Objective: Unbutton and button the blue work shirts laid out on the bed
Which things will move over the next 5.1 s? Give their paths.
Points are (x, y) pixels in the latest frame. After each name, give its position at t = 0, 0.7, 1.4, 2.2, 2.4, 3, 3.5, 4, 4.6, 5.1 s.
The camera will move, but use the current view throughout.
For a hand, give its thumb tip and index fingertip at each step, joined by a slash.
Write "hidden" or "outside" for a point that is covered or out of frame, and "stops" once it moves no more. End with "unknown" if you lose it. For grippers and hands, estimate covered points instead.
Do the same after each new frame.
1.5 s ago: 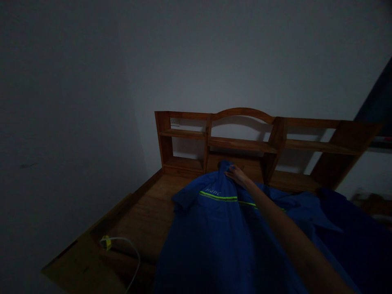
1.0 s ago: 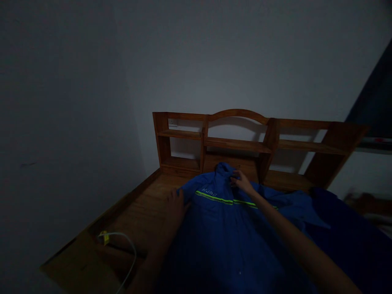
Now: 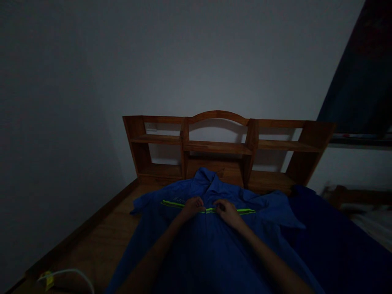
blue work shirt with neon stripe: (208, 238) (206, 232) stops
right hand: (219, 210)/(214, 206) (213, 211)/(206, 210) (211, 204)/(207, 202) (211, 205)/(210, 205) (211, 206)/(210, 204) (211, 209)/(210, 207) (211, 209)/(210, 207) (212, 210)/(210, 207) (211, 204)/(211, 207) (212, 204)/(211, 206)

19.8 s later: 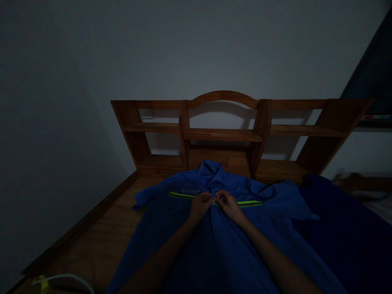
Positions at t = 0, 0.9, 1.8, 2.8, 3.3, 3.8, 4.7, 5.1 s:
blue work shirt with neon stripe: (216, 227) (215, 227) (213, 238) (214, 247) (216, 244) (218, 246) (214, 244) (214, 244)
left hand: (212, 199)/(213, 198) (212, 199)/(211, 199) (222, 238)/(220, 250) outside (208, 237)/(214, 237) (214, 234)/(219, 234) (215, 235)/(215, 235) (214, 238)/(213, 235)
right hand: (216, 199)/(216, 196) (218, 197)/(217, 195) (232, 263)/(223, 249) (225, 249)/(216, 236) (229, 249)/(220, 232) (228, 249)/(219, 235) (222, 239)/(218, 236) (221, 241)/(218, 238)

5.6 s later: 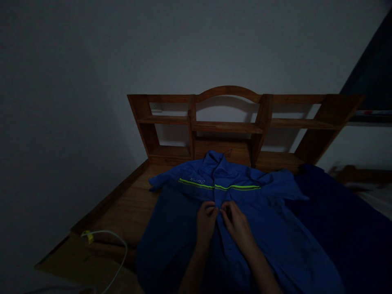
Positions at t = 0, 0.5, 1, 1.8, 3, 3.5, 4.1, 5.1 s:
left hand: (218, 208)/(215, 205) (219, 207)/(215, 203) (221, 209)/(217, 203) (219, 209)/(221, 207) (220, 211)/(220, 210) (219, 210)/(220, 211) (219, 209)/(220, 207) (241, 263)/(240, 242)
right hand: (224, 211)/(223, 209) (225, 211)/(223, 210) (226, 211)/(222, 204) (226, 212)/(222, 207) (224, 212)/(223, 209) (224, 213)/(224, 210) (225, 211)/(224, 208) (246, 262)/(237, 251)

